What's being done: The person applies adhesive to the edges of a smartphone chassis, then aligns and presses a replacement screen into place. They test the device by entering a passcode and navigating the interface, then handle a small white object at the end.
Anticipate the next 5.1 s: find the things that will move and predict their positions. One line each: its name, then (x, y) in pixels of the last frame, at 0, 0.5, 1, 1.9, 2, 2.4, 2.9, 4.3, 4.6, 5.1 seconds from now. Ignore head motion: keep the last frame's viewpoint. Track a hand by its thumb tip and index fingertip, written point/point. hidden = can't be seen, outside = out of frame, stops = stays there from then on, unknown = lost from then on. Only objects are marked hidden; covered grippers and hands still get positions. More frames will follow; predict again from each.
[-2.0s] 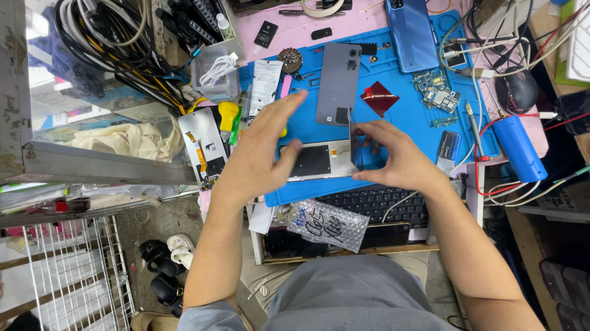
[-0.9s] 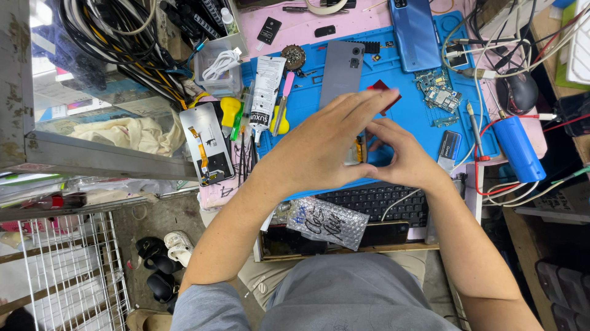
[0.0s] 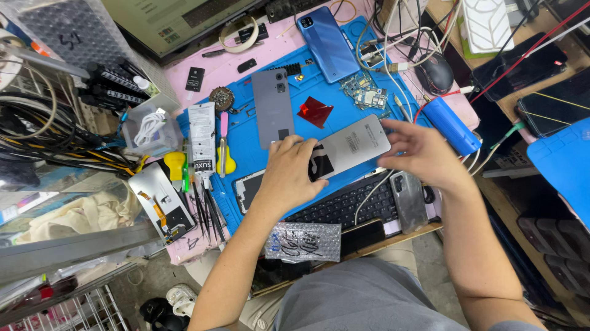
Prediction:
replacement phone screen: (348, 149) (350, 155) (333, 161) (315, 179) stops
T-7000 adhesive tube: (202, 138) (202, 138) (197, 132) (315, 167) (321, 160) (344, 146) (310, 164) (270, 139) (268, 140) (266, 141)
small white tube cap: (206, 183) (206, 183) (234, 191) (281, 203) (284, 190) (306, 169) (272, 191) hidden hidden hidden
left hand: (326, 184)/(314, 140) (329, 190)/(317, 152) (207, 167)/(179, 144) (228, 211)/(215, 196) (225, 203)/(218, 188) (222, 199)/(219, 198) (240, 225)/(232, 210) (272, 225)/(263, 218) stops
right hand: (382, 165)/(378, 126) (393, 161)/(397, 124) (358, 178)/(331, 138) (306, 167)/(299, 161) (316, 161)/(309, 157) (344, 138)/(334, 136) (311, 157)/(296, 157) (252, 159)/(254, 143) (251, 162)/(251, 145) (248, 162)/(248, 148)

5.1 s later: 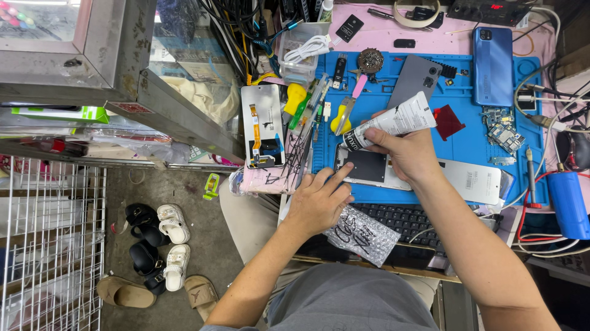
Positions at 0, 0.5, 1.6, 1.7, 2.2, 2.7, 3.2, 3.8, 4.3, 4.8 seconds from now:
T-7000 adhesive tube: (391, 122) (396, 132) (465, 156) (473, 156) (483, 166) (422, 182) (391, 181) (382, 198) (396, 182) (429, 180)
right hand: (370, 131)/(375, 119) (372, 142)/(378, 126) (438, 159)/(449, 145) (445, 160)/(454, 146) (450, 169)/(459, 154) (403, 183)/(412, 167) (367, 182)/(377, 166) (360, 198)/(370, 185) (370, 187)/(378, 171) (401, 187)/(407, 173)

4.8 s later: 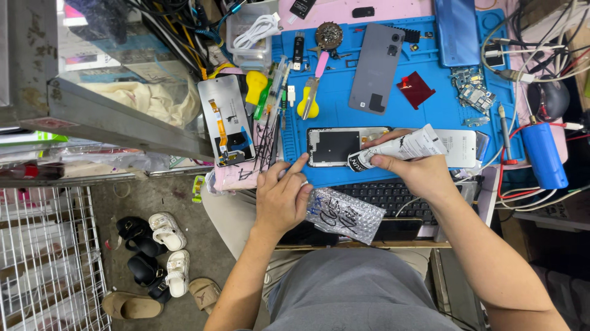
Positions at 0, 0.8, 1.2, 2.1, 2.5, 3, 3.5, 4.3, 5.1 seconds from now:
T-7000 adhesive tube: (399, 149) (451, 150) (449, 155) (365, 147) (372, 144) (367, 123) (366, 123) (415, 125) (425, 150)
right hand: (373, 161)/(377, 145) (420, 163)/(421, 149) (421, 168)/(421, 152) (342, 157)/(347, 140) (347, 154)/(354, 136) (343, 128)/(350, 114) (341, 129)/(348, 115) (389, 128)/(401, 113) (397, 158)/(408, 140)

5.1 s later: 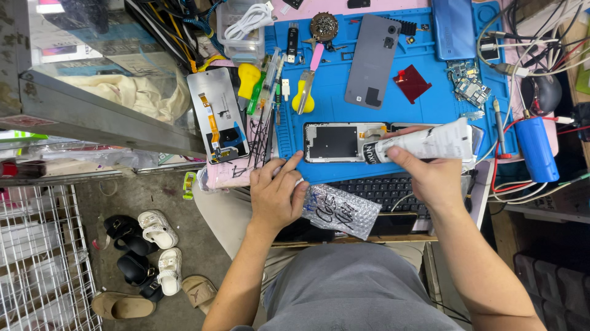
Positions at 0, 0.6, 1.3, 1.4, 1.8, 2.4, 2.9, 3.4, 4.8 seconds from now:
replacement phone screen: (415, 130) (415, 130) (415, 130) (415, 130) (512, 132) outside (430, 109) (419, 109) (389, 120)
T-7000 adhesive tube: (419, 144) (414, 147) (489, 150) (495, 160) (518, 168) (532, 171) (458, 133) (451, 135) (444, 158)
right hand: (391, 152)/(402, 134) (388, 155)/(395, 138) (498, 149)/(487, 140) (502, 161)/(492, 151) (539, 169)/(521, 159) (553, 173)/(534, 162) (439, 130)/(452, 116) (427, 134)/(445, 118) (418, 157)/(436, 144)

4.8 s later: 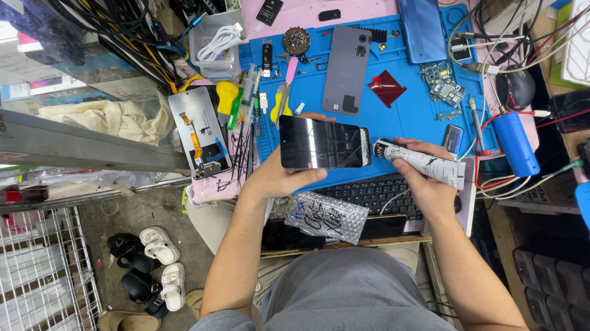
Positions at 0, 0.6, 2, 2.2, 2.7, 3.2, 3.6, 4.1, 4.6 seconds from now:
T-7000 adhesive tube: (419, 162) (424, 158) (425, 159) (425, 158) (424, 159) (419, 174) (422, 189) (447, 160) (425, 138)
right hand: (395, 162)/(410, 149) (397, 159)/(416, 142) (400, 160)/(419, 143) (398, 159)/(419, 142) (397, 159)/(414, 145) (394, 174)/(405, 163) (397, 188)/(409, 177) (455, 156)/(434, 145) (414, 130)/(432, 128)

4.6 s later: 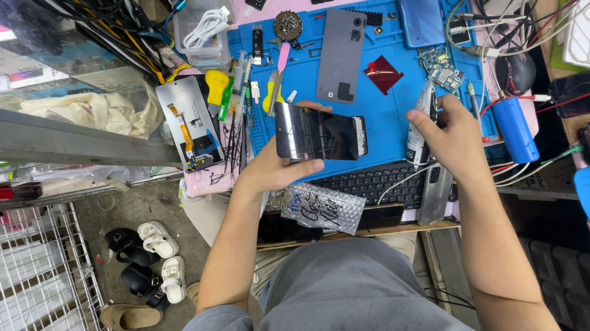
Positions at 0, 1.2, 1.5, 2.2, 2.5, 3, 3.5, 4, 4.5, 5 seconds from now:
replacement phone screen: (316, 133) (323, 136) (324, 136) (332, 136) (328, 134) (303, 132) (318, 129) stops
T-7000 adhesive tube: (422, 124) (407, 120) stops
black tweezers: hidden hidden hidden hidden hidden (239, 248) (300, 233) (331, 238) (377, 121) (372, 124)
bubble wrap pouch with writing: (323, 207) (323, 207) (323, 207) (323, 207) (323, 207) (323, 207) (304, 215) (317, 221) stops
left hand: (323, 168)/(325, 116) (331, 170)/(328, 132) (338, 169)/(321, 114) (348, 169)/(330, 112) (345, 163)/(326, 109) (336, 162)/(317, 110) (332, 158)/(314, 103) (327, 157)/(314, 106) (329, 158)/(315, 107) (331, 162)/(321, 111)
right hand: (411, 116)/(429, 114) (299, 180)/(254, 167) (211, 196)/(214, 193) (233, 180)/(239, 177) (225, 184)/(230, 179) (274, 144)/(258, 151) (332, 227)/(310, 215) (372, 244)/(358, 228) (412, 138)/(396, 119) (406, 146)/(402, 131)

